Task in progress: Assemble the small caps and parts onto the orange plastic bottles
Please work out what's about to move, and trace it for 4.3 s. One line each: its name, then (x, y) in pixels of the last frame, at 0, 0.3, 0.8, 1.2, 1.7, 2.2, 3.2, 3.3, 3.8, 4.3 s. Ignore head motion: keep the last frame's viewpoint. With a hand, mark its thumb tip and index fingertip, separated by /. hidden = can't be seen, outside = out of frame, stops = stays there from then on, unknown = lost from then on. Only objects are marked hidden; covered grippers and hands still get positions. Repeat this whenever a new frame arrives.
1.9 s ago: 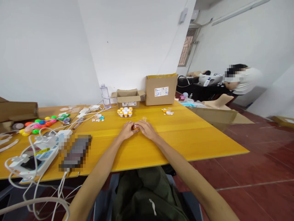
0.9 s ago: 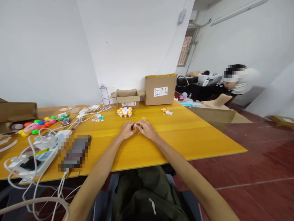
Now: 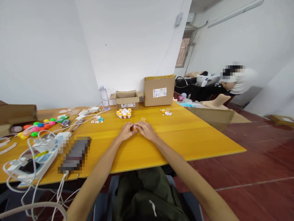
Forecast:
left hand: (137, 131)/(135, 131) (137, 132)/(135, 131) (137, 132)/(136, 130) (137, 132)/(136, 130) (136, 128)/(136, 125) (137, 126)/(136, 122) (136, 126)/(134, 123) stops
right hand: (134, 126)/(131, 127) (135, 126)/(132, 128) (134, 127)/(132, 128) (133, 127)/(133, 128) (136, 121)/(136, 125) stops

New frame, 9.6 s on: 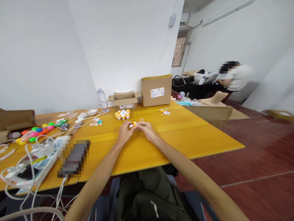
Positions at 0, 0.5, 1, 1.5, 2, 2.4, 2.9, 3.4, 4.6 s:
small clear plastic cap: (142, 119) (142, 119) (142, 119) (142, 119) (142, 120) (139, 122) (136, 125) stops
right hand: (135, 125)/(135, 126) (135, 125)/(135, 125) (135, 125)/(135, 126) (139, 121)/(137, 122) (141, 125)/(138, 122) (138, 123)/(138, 120) (135, 126)/(136, 123) (135, 127)/(135, 123) (135, 129)/(134, 125)

